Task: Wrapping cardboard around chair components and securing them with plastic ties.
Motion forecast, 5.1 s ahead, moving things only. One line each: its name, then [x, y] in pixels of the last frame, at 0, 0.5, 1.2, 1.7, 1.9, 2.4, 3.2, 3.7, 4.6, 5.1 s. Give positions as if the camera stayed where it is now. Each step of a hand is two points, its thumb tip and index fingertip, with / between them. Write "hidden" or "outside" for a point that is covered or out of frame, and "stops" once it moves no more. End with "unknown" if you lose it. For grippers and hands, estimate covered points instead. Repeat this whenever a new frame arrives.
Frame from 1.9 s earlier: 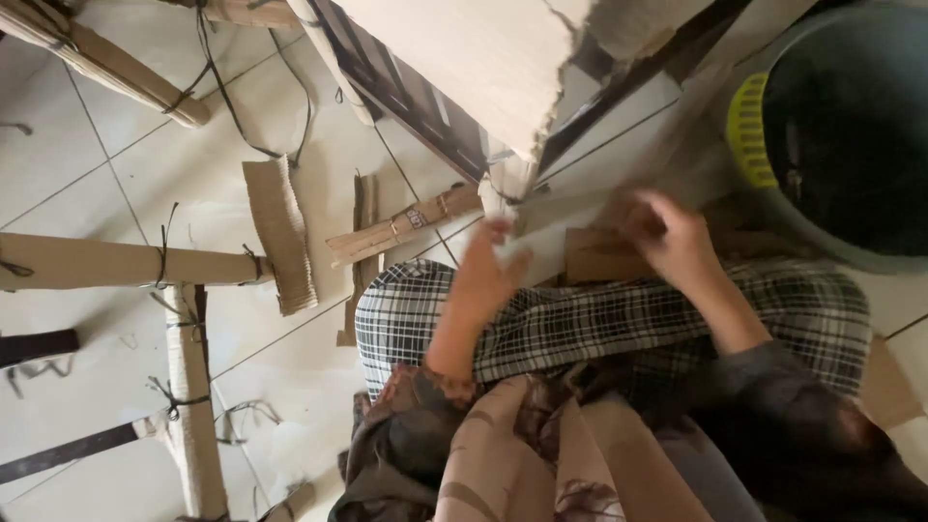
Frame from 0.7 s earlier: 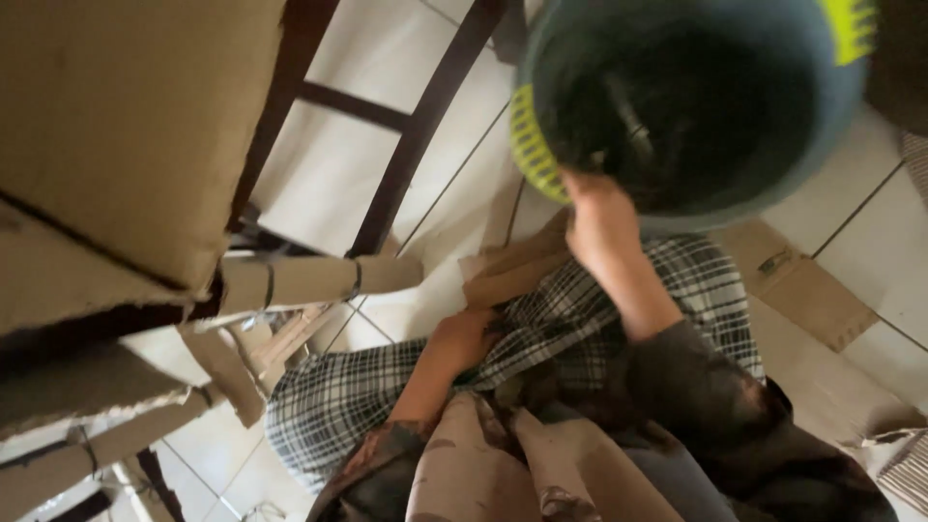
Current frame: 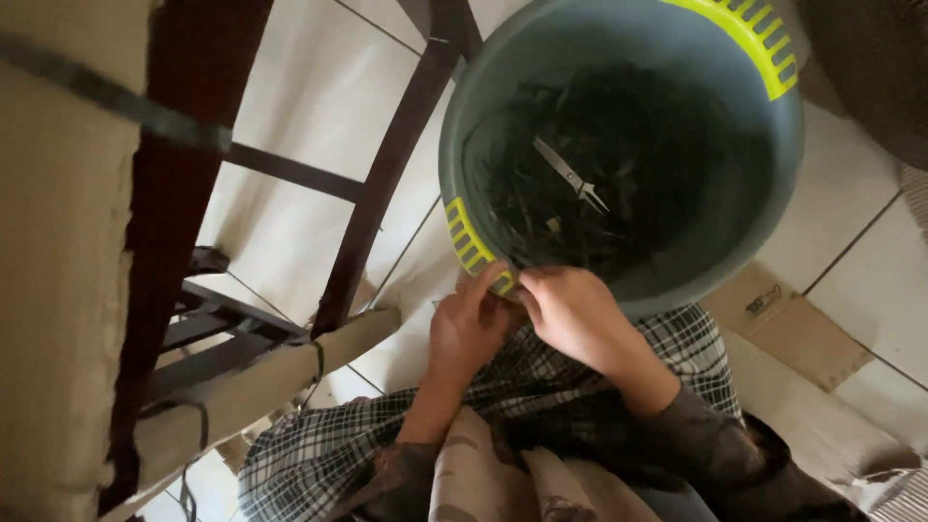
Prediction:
folded cardboard strip with printed logo: [254, 400] [254, 400] [254, 400] [254, 400] [254, 400] [254, 400] [254, 400] [254, 400] [284, 358] [271, 369]
dark plastic tie: hidden hidden [496, 301] [445, 363] [412, 321] [395, 367] [369, 368] [410, 293] [413, 279] [410, 277]
curved dark plastic tie: hidden hidden hidden hidden hidden [462, 254] [481, 264] stops
left hand: [499, 302]/[501, 262] [493, 299]/[505, 261] [513, 332]/[494, 284] [438, 376]/[442, 361] [409, 383]/[405, 356] [385, 366]/[367, 328] [343, 377]/[347, 365] [330, 411]/[330, 391] [357, 362]/[350, 341] [324, 368]/[294, 351]
right hand: [527, 295]/[523, 290] [523, 218]/[514, 173] [506, 336]/[482, 315] [449, 378]/[442, 364] [423, 350]/[408, 351] [416, 373]/[403, 374] [401, 364]/[390, 350] [468, 293]/[462, 286] [455, 296]/[440, 291] [450, 292]/[443, 282]

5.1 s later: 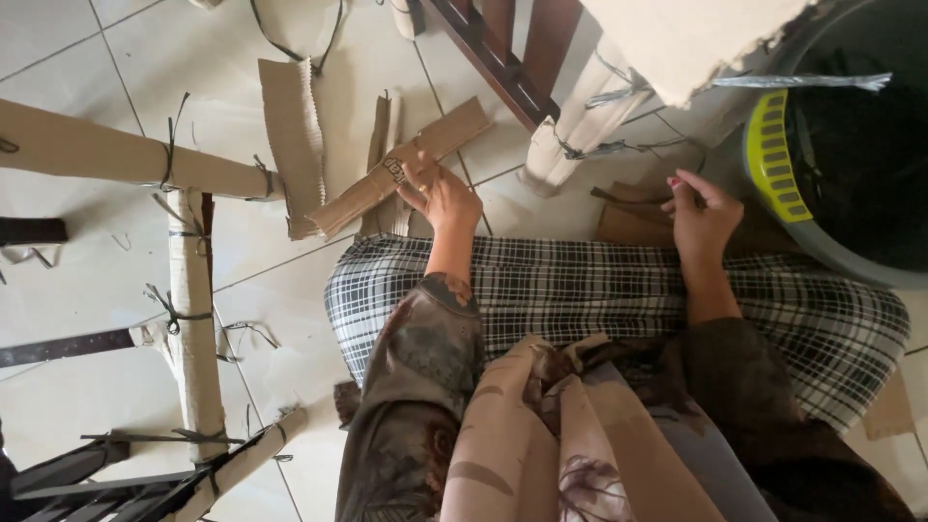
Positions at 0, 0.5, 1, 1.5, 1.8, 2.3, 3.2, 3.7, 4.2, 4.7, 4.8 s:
dark plastic tie: [645, 149] [632, 141] [570, 158] [523, 179] [535, 204] [555, 226] [545, 196] [544, 209] [542, 183] [549, 179] [550, 180]
left hand: [458, 197]/[434, 164] [514, 206]/[499, 173] [520, 180]/[500, 140] [497, 208]/[506, 215] [528, 233]/[529, 237] [555, 223]/[568, 218] [541, 208]/[535, 180] [543, 221]/[549, 220] [502, 194]/[518, 197] [530, 176]/[543, 198] [535, 177]/[542, 204]
right hand: [682, 182]/[679, 170] [655, 162]/[656, 152] [611, 144]/[600, 136] [591, 183]/[588, 176] [569, 213]/[564, 206] [562, 238]/[546, 236] [557, 213]/[555, 225] [550, 213]/[547, 220] [586, 165]/[580, 166] stops

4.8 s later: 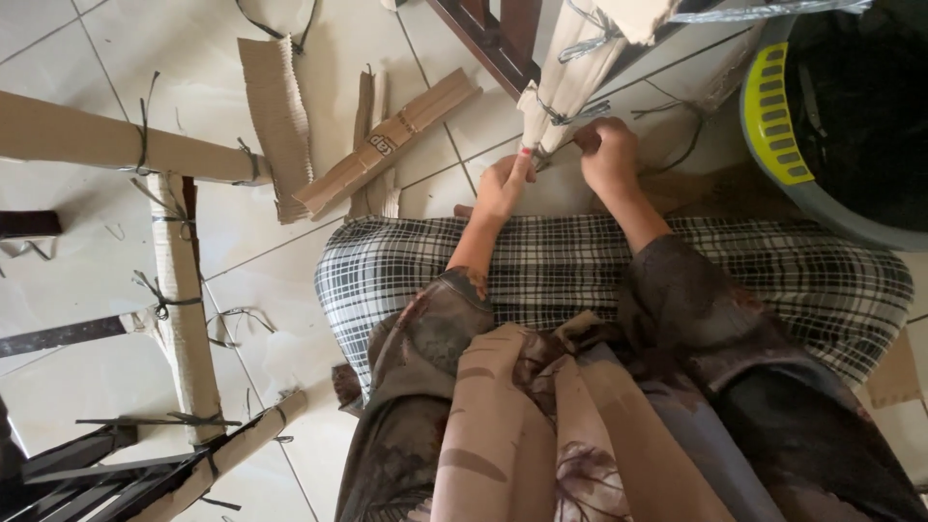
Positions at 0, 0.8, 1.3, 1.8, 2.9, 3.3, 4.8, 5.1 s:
left hand: [524, 150]/[533, 178] [550, 159]/[549, 155] [545, 164]/[539, 160] [543, 162]/[540, 157] [539, 155]/[533, 154] [545, 152]/[537, 160] [538, 158]/[536, 160] [538, 161]/[535, 160]
right hand: [582, 133]/[578, 138] [562, 189]/[563, 185] [559, 169]/[562, 152] [543, 170]/[549, 161] [543, 169]/[552, 162] [543, 160]/[552, 159] [545, 163]/[547, 153] [551, 160]/[554, 153]

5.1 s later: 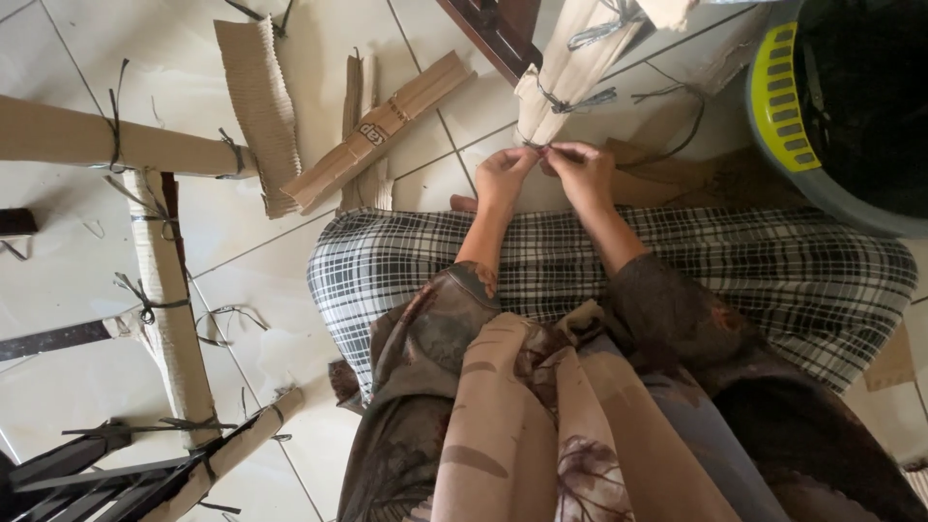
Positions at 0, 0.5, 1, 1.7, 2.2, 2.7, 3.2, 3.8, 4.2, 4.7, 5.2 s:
dark wooden chair partly wrapped in cardboard: [587, 29] [587, 29] [587, 29] [587, 29] outside outside outside stops
wide brown cardboard piece: [682, 177] [682, 177] [682, 177] [682, 177] [682, 177] [682, 177] [685, 168] [703, 169] [703, 173] [665, 163] [635, 168]
dark plastic tie: [538, 148] [538, 146] [536, 147] [534, 140] [524, 140] [476, 145] stops
left hand: [533, 153]/[529, 152] [532, 150]/[526, 153] [531, 153]/[526, 147] [507, 147]/[501, 131] [542, 149]/[510, 127] [484, 147]/[442, 127] [563, 190]/[518, 154] [574, 194]/[558, 156] [569, 171]/[557, 152] [539, 171]/[531, 172] [525, 193]/[512, 188]
right hand: [546, 152]/[549, 144] [542, 151]/[549, 143] [544, 152]/[550, 143] [563, 138]/[574, 117] [536, 137]/[546, 117] [485, 167]/[488, 125] [660, 187]/[654, 168] [623, 175]/[611, 139] [579, 181]/[584, 135] [655, 159]/[649, 122] [668, 144]/[657, 136]

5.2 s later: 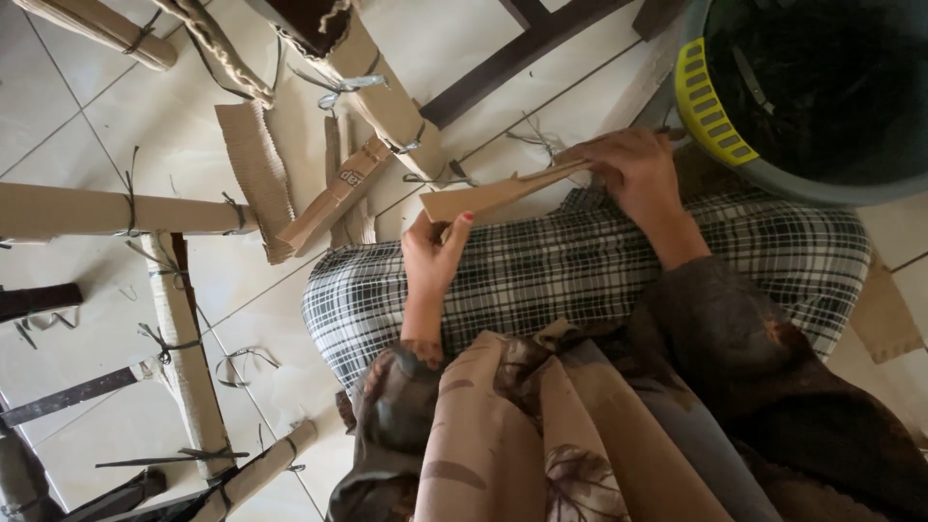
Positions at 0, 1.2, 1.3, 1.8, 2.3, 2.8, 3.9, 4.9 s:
dark wooden chair partly wrapped in cardboard: [355, 41] [355, 41] [355, 41] [355, 41] [355, 41] outside [326, 36] [328, 40]
wide brown cardboard piece: [536, 181] [525, 150] [520, 152] [569, 142] [653, 53] [625, 50] [419, 160] [448, 112]
dark plastic tie: [660, 138] [602, 135] [581, 171] [611, 146] [660, 103] [653, 127] [514, 140] hidden
left hand: [467, 216]/[459, 213] [421, 220]/[422, 207] [423, 217]/[422, 204] [471, 211]/[466, 195] [477, 197]/[451, 168] [513, 87]/[494, 57] [400, 189]/[366, 155] [396, 175]/[388, 183]
right hand: [589, 156]/[577, 151] [577, 171]/[561, 171] [560, 196]/[559, 195] [582, 174]/[572, 164] [602, 118]/[617, 121] [616, 136]/[626, 135] [524, 168]/[520, 153] [540, 121]/[544, 114]

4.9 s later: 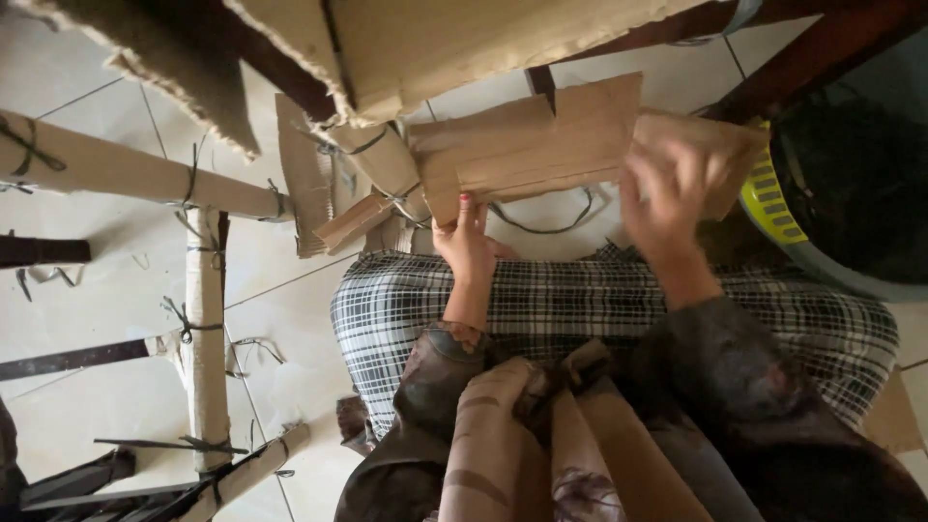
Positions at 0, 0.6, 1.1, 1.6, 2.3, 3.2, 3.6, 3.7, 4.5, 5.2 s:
dark plastic tie: hidden hidden hidden hidden hidden [637, 226] [555, 145] [556, 149] [549, 172] [566, 177]
left hand: [463, 191]/[452, 198] [463, 193]/[452, 189] [461, 206]/[444, 194] [459, 197]/[442, 193] [547, 171]/[547, 136] [522, 151]/[527, 130] [508, 161]/[486, 110] [510, 158]/[474, 104] [523, 172]/[549, 135] [552, 139]/[526, 140]
right hand: [623, 166]/[631, 160] [731, 134]/[751, 139] [697, 143]/[770, 118] [606, 167]/[626, 117] [632, 152]/[645, 121] [658, 206]/[675, 202] [574, 160]/[579, 150] [570, 171]/[569, 161] [560, 165]/[551, 171] [567, 196]/[566, 193]

